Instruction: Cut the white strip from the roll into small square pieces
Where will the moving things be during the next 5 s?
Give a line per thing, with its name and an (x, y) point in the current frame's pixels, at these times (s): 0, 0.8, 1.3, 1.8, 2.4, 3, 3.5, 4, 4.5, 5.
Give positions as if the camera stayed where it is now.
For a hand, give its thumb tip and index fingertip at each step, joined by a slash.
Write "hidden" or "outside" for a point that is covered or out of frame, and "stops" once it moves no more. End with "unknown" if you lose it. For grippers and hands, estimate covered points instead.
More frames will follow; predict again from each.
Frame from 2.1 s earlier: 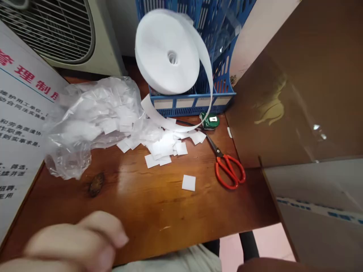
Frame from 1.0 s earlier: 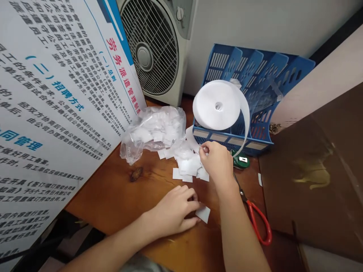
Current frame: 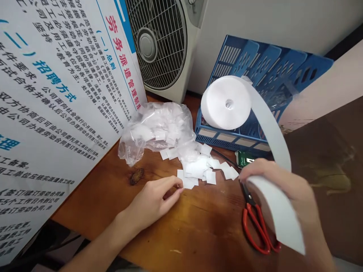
small white square piece: (199, 203) (184, 195) (180, 189) (196, 207) (186, 201) (200, 203) (197, 201) (195, 201) (189, 204) (183, 199)
left hand: (180, 189)/(181, 191) (189, 192)/(188, 196) (184, 184)/(186, 194) (198, 203)/(205, 205) (187, 196)/(189, 207) (201, 206)/(193, 206) (198, 197)/(195, 196) (200, 205)/(199, 205) (193, 200)/(193, 208) (187, 196)/(188, 203)
right hand: (243, 186)/(233, 188) (216, 187)/(212, 187) (221, 188)/(216, 185) (203, 209)/(205, 193) (227, 189)/(225, 198) (212, 199)/(214, 199) (208, 202)/(207, 201) (198, 205)/(194, 211) (245, 201)/(238, 190) (300, 161)/(281, 156)

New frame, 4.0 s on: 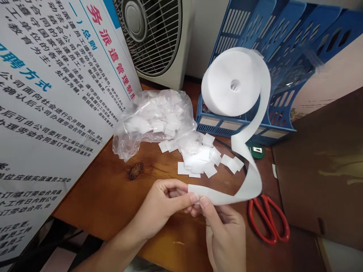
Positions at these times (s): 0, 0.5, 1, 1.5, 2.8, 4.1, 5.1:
roll of white tape: (233, 84) (233, 84) (233, 84) (238, 86) outside (204, 152) (204, 152)
small white square piece: (197, 193) (192, 198) (186, 193) (187, 194) (175, 193) (174, 204) (182, 191)
left hand: (201, 200)/(201, 201) (194, 195)/(195, 203) (188, 190)/(189, 198) (188, 191)/(191, 194) (176, 190)/(178, 198) (176, 200)/(177, 208) (183, 189)/(184, 193)
right hand: (200, 199)/(195, 205) (253, 197)/(245, 183) (324, 148)/(298, 143) (243, 99)/(249, 78) (353, 5)/outside (256, 130)/(247, 151) (285, 164)/(274, 172)

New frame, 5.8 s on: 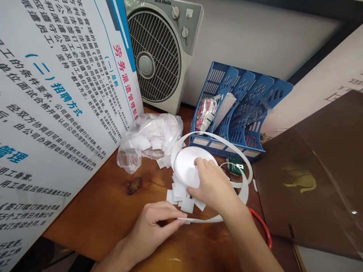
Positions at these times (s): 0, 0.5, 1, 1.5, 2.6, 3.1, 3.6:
roll of white tape: (194, 165) (196, 165) (233, 135) (221, 117) stops
small white square piece: (184, 220) (185, 222) (184, 221) (180, 210) (188, 205) stops
left hand: (182, 219)/(189, 220) (182, 222)/(190, 222) (181, 220)/(189, 220) (177, 211)/(184, 211) (191, 203)/(194, 204) (193, 205)/(197, 209) (191, 204)/(194, 208)
right hand: (193, 186)/(195, 171) (191, 184)/(194, 164) (212, 152)/(228, 141) (213, 127)/(208, 120) (192, 215)/(194, 207) (193, 216)/(195, 209) (193, 208)/(190, 210)

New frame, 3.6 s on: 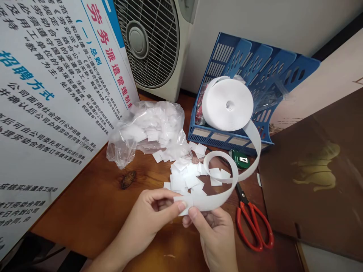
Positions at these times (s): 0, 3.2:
small white square piece: (184, 205) (176, 211)
left hand: (188, 204)/(191, 208) (177, 208)/(183, 203)

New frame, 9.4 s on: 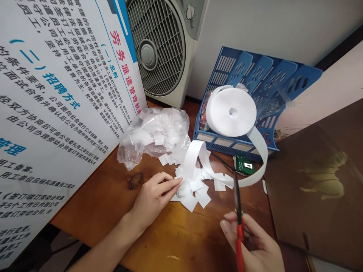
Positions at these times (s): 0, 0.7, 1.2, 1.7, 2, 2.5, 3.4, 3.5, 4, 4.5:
red-handled scissors: (233, 194) (212, 154) (267, 203) (263, 214) (252, 205) (260, 211) (261, 215) (261, 215) (259, 216) (263, 223)
small white square piece: (179, 181) (174, 182) (171, 174) (177, 176) (175, 177) (200, 210) (199, 209) (198, 208) (200, 207) (201, 205)
left hand: (177, 185)/(183, 180) (174, 180)/(175, 182) (168, 172)/(169, 173) (177, 178)/(176, 178) (175, 180)/(173, 180) (201, 213)/(196, 195) (201, 205)/(198, 202) (200, 202)/(197, 201) (201, 201)/(197, 200) (202, 197)/(199, 201)

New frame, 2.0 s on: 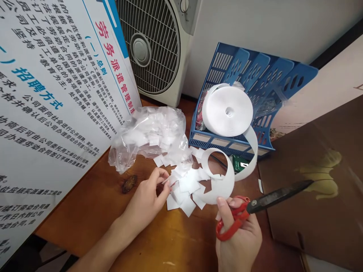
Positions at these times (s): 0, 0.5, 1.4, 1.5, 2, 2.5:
red-handled scissors: (248, 209) (257, 215) (258, 220) (258, 220) (256, 220) (261, 229)
small white square piece: (170, 180) (196, 215) (195, 215) (194, 213) (196, 212) (197, 210)
left hand: (170, 183)/(168, 183) (197, 218)/(192, 199) (197, 211)/(193, 207) (195, 207)/(192, 205) (196, 205)/(193, 204) (198, 202)/(195, 206)
right hand: (215, 200)/(229, 206) (219, 202)/(230, 211) (220, 205)/(229, 215) (219, 205)/(228, 215) (218, 204)/(227, 214) (219, 206)/(229, 219)

